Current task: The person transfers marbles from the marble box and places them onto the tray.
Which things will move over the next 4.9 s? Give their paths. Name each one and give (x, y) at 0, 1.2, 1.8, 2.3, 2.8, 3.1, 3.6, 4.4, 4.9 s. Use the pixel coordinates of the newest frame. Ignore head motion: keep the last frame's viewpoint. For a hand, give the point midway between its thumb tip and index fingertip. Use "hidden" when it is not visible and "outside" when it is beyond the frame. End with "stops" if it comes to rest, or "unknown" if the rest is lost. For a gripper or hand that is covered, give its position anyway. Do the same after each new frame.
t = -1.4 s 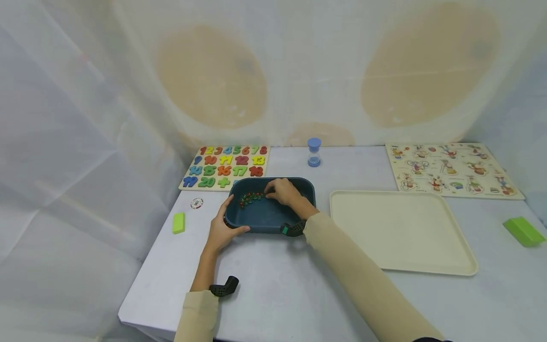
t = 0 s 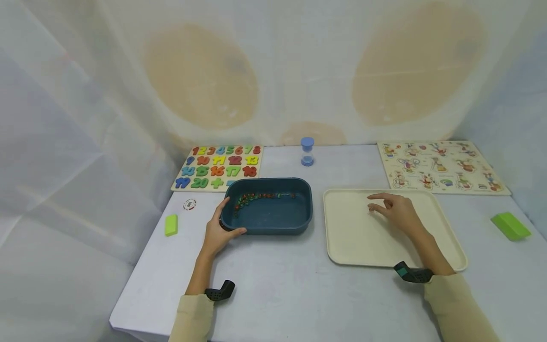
red glass marble: hidden (263, 196) (310, 183) (380, 209) (344, 257) stops
right hand: (367, 201) (264, 196) (312, 185) (378, 207) (296, 182) (268, 188) (264, 195) stops

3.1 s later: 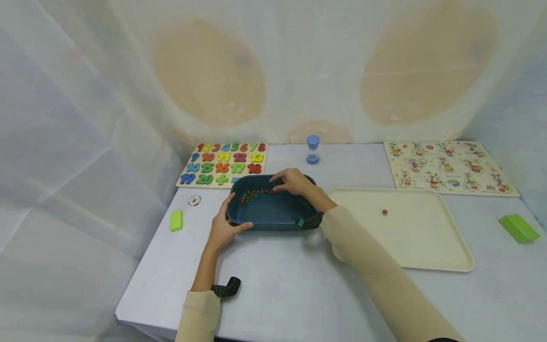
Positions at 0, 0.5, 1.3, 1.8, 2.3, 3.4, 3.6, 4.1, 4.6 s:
red glass marble: hidden hidden hidden (272, 191) (341, 188) (390, 210) stops
amber glass marble: hidden hidden hidden hidden hidden hidden hidden (279, 191) (318, 175)
right hand: (273, 186) (269, 193) (272, 188) (272, 190) (341, 189) (289, 180) (280, 187) (280, 192) (317, 179)

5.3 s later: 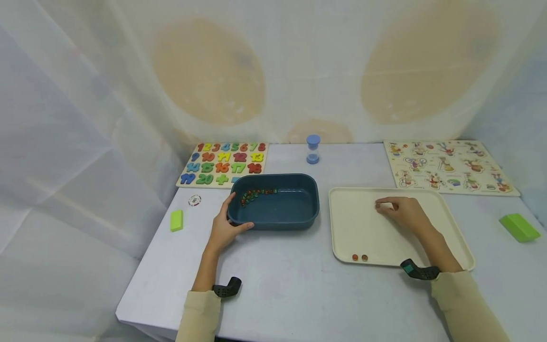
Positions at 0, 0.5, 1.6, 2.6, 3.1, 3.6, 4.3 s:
amber glass marble: (378, 205) hidden (369, 257) stops
green glass marble: hidden hidden (277, 191) (384, 206) (408, 232) (436, 263) (436, 263)
right hand: (378, 205) (333, 184) (278, 190) (384, 206) (347, 187) (276, 184) (273, 193)

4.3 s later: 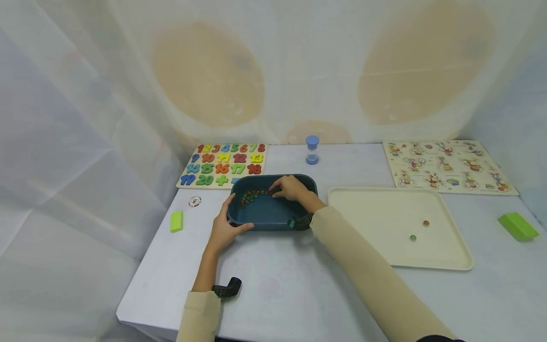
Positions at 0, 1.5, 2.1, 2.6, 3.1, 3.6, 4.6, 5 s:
red glass marble: (272, 193) hidden (368, 232) stops
red glass marble: hidden hidden hidden hidden (264, 192) (308, 179) (360, 216) (360, 216)
right hand: (272, 194) (367, 201) (279, 184) (266, 189) (268, 193) (313, 182) (367, 198) (312, 187)

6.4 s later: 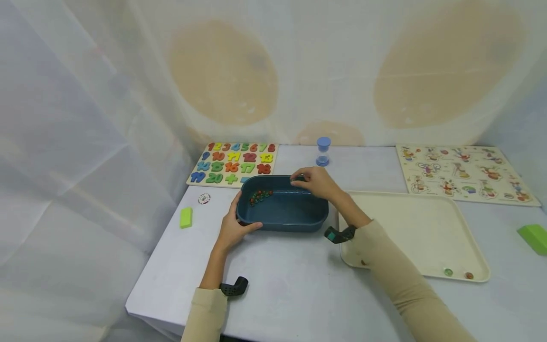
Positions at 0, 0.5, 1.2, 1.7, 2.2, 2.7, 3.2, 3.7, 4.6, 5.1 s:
green glass marble: (291, 181) (378, 205) (357, 257) stops
red glass marble: hidden hidden hidden (284, 191) (301, 181) (391, 210) (357, 244) stops
green glass marble: hidden hidden hidden hidden hidden hidden hidden hidden (296, 181) (385, 207)
right hand: (294, 183) (376, 206) (294, 182) (285, 193) (303, 184) (386, 209) (366, 190) (285, 183) (299, 184) (384, 206)

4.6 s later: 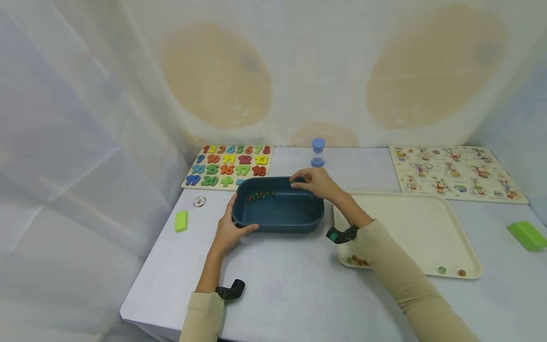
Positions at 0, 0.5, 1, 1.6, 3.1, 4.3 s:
green glass marble: (291, 182) (379, 207) (377, 208) (375, 210) (375, 210) hidden
olive green glass marble: hidden hidden hidden hidden (381, 204) (381, 216)
right hand: (294, 185) (378, 206) (354, 190) (276, 186) (380, 204) (278, 182)

